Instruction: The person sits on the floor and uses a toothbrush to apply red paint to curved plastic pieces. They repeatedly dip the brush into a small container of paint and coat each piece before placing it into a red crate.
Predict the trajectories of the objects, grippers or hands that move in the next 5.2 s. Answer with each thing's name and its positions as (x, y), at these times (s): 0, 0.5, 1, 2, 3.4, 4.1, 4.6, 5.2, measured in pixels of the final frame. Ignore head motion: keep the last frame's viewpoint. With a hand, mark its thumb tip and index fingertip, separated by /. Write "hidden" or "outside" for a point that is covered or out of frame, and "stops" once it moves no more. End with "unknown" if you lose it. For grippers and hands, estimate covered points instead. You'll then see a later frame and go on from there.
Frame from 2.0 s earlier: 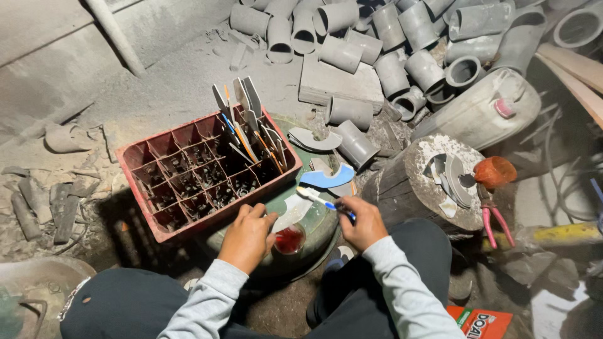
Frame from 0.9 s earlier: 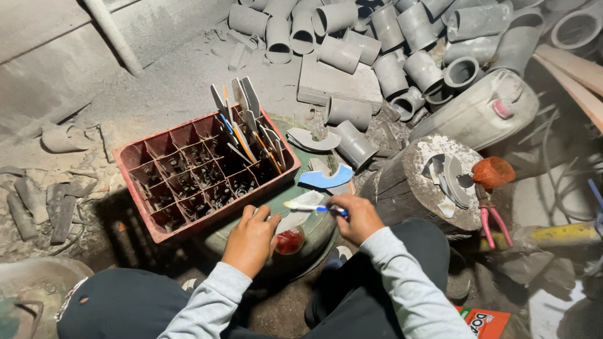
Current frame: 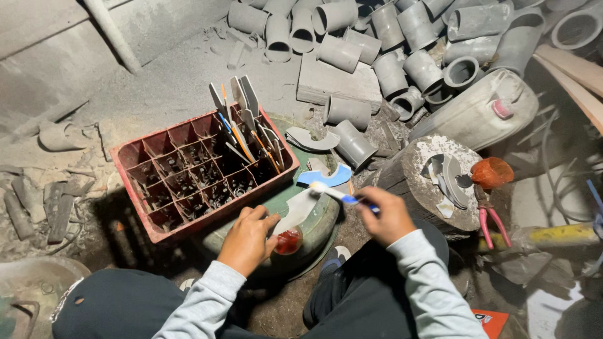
blue and white toothbrush: (343, 196) (334, 211) (338, 196) (336, 191) (264, 124) (238, 132) (231, 142) (235, 145)
grey curved plastic piece: (297, 209) (296, 209) (293, 213) (246, 152) (253, 165) (238, 151) (242, 158) (246, 166)
left hand: (275, 239)/(278, 218) (275, 238)/(277, 217) (270, 243)/(272, 221) (262, 179)/(246, 166) (228, 157)/(232, 151) (204, 159)/(201, 150) (208, 161)/(195, 149) (208, 163)/(194, 151)
right hand: (359, 207)/(357, 197) (352, 219)/(346, 209) (356, 206)/(352, 197) (352, 203)/(351, 194) (260, 168)/(254, 150) (246, 163)/(239, 149) (251, 166)/(246, 150) (247, 169)/(251, 156)

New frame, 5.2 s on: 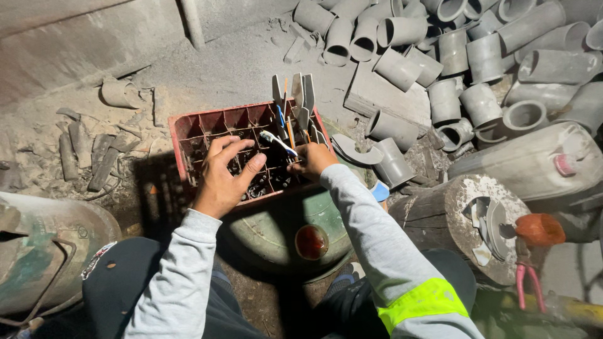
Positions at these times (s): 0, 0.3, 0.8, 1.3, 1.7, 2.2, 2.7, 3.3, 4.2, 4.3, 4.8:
blue and white toothbrush: (282, 144) (301, 125) (442, 189) (434, 184) (433, 188) (321, 242) (332, 246) (340, 262) (359, 228) (347, 226) (348, 220)
blue curved plastic piece: (380, 191) (380, 191) (387, 197) (398, 197) (409, 198) (344, 229) (320, 225) (319, 218) (306, 232) (305, 233) (323, 230)
small cup of red paint: (311, 242) (311, 242) (311, 242) (311, 242) (311, 242) (311, 242) (311, 242) (311, 242) (311, 242) (311, 249) (298, 235)
left hand: (262, 160)/(250, 144) (268, 161)/(261, 149) (344, 215)/(351, 209) (349, 199)/(351, 195) (344, 213)/(357, 192) (303, 245)/(302, 221) (300, 240)/(303, 219) (302, 234)/(304, 214) (303, 244)/(294, 232) (302, 246)/(292, 234) (311, 250)/(304, 232)
right hand: (288, 170)/(295, 158) (301, 157)/(308, 141) (423, 200)/(420, 195) (421, 194)/(425, 189) (431, 212)/(429, 205) (342, 253)/(334, 239) (344, 253)/(344, 240) (357, 266)/(358, 254) (362, 245)/(364, 247) (348, 242)/(348, 243) (352, 238)/(349, 236)

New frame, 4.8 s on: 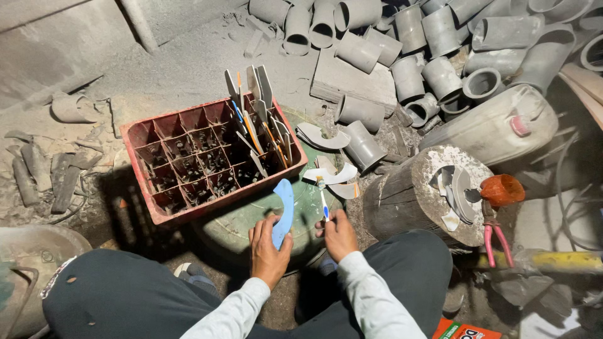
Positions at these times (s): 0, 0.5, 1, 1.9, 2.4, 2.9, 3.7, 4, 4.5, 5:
blue and white toothbrush: (324, 203) (318, 210) (286, 220) (359, 238) (348, 220) (332, 233) (277, 203) (278, 206) (318, 201) (340, 180)
blue curved plastic piece: (285, 213) (259, 228) (219, 222) (249, 207) (306, 238) (305, 234) (206, 179) (213, 181) (229, 186) (261, 200)
small cup of red paint: (273, 224) (251, 226) (251, 233) (251, 233) (251, 233) (251, 233) (251, 232) (252, 235) (288, 230) (302, 232)
left hand: (287, 237)/(278, 220) (261, 245)/(251, 233) (231, 245)/(215, 234) (251, 230)/(244, 209) (292, 251)/(315, 242) (291, 251)/(312, 244) (200, 218)/(217, 192) (206, 218)/(225, 198) (221, 222)/(238, 201) (251, 222)/(270, 204)
right hand: (329, 220)/(327, 219) (330, 229)/(326, 228) (305, 237)/(302, 236) (381, 246)/(380, 234) (361, 239)/(362, 229) (352, 247)/(352, 238) (273, 224)/(279, 219) (274, 228)/(279, 223) (307, 220)/(315, 219) (338, 202)/(337, 198)

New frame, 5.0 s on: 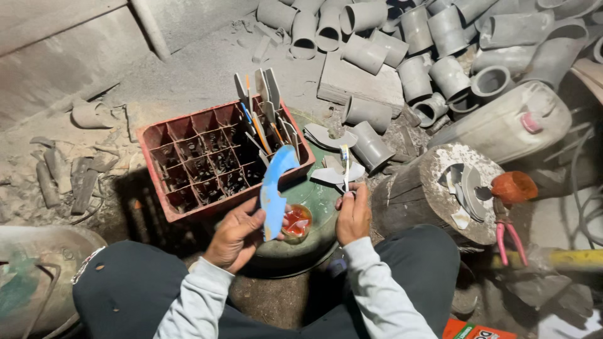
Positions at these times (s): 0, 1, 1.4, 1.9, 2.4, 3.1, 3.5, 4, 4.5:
blue and white toothbrush: (347, 172) (358, 186) (346, 197) (352, 200) (357, 183) (354, 197) (310, 214) (326, 222) (356, 232)
blue curved plastic piece: (271, 190) (304, 206) (304, 210) (302, 206) (304, 205) (297, 205) (291, 187) (284, 190) (294, 201)
left hand: (262, 210)/(280, 195) (287, 222)/(310, 220) (287, 221)/(311, 223) (286, 222)/(309, 219) (285, 220)/(309, 222) (282, 221)/(304, 221) (276, 214)/(271, 184) (271, 212)/(263, 187) (276, 220)/(271, 195)
right hand: (346, 193)/(344, 190) (363, 208)/(360, 199) (363, 215)/(353, 204) (365, 211)/(363, 202) (367, 201)/(364, 192) (372, 209)/(370, 201) (327, 225)/(326, 212) (343, 227)/(342, 222) (375, 236)/(370, 227)

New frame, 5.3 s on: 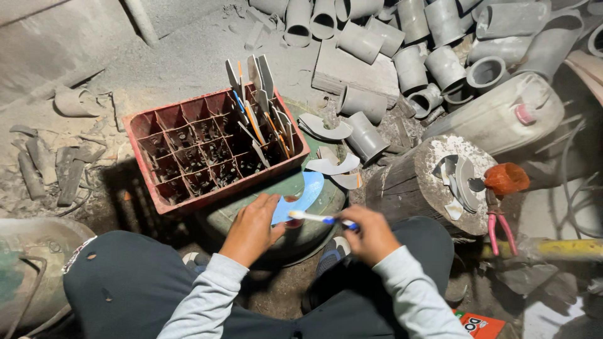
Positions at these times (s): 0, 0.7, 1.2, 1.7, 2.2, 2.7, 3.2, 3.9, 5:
blue and white toothbrush: (322, 218) (339, 196) (299, 215) (326, 223) (330, 198) (330, 206) (334, 198) (363, 196) (340, 209)
blue curved plastic piece: (302, 202) (290, 187) (286, 189) (279, 198) (284, 210) (296, 217) (301, 217) stops
left hand: (283, 225)/(278, 196) (269, 211)/(264, 181) (265, 209)/(260, 181) (256, 220)/(253, 191) (261, 229)/(263, 201) (271, 232)/(275, 200) (273, 232)/(279, 201) (276, 232)/(278, 201) (281, 232)/(286, 200)
right hand: (350, 224)/(342, 211) (359, 206)/(354, 194) (319, 220)/(314, 212) (343, 228)/(341, 223) (356, 211)/(351, 209) (358, 209)/(350, 198) (364, 205)/(356, 194) (381, 207)/(375, 196) (370, 214)/(360, 202)

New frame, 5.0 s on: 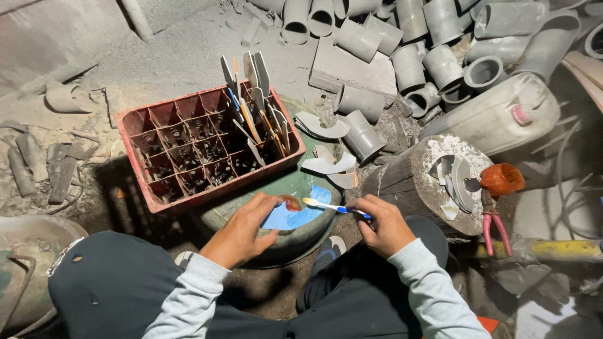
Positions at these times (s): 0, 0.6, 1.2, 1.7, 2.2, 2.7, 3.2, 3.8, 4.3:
blue and white toothbrush: (335, 208) (343, 198) (312, 217) (341, 201) (374, 165) (309, 208) (339, 199) (332, 200) (301, 209)
blue curved plastic piece: (301, 217) (299, 205) (298, 198) (297, 202) (304, 200) (269, 184) (299, 206) (313, 218) (275, 180)
left hand: (276, 231)/(281, 198) (277, 224)/(277, 194) (280, 221)/(273, 192) (280, 221)/(275, 193) (280, 225)/(281, 190) (279, 220)/(289, 201) (268, 223)/(227, 163) (284, 234)/(297, 213) (253, 201)/(254, 182)
right hand: (365, 213)/(355, 201) (364, 214)/(355, 202) (341, 233)/(331, 216) (355, 218)/(347, 206) (376, 191)/(367, 181) (290, 234)/(297, 213) (341, 223)/(341, 204) (340, 223)/(338, 202) (323, 222)/(316, 206)

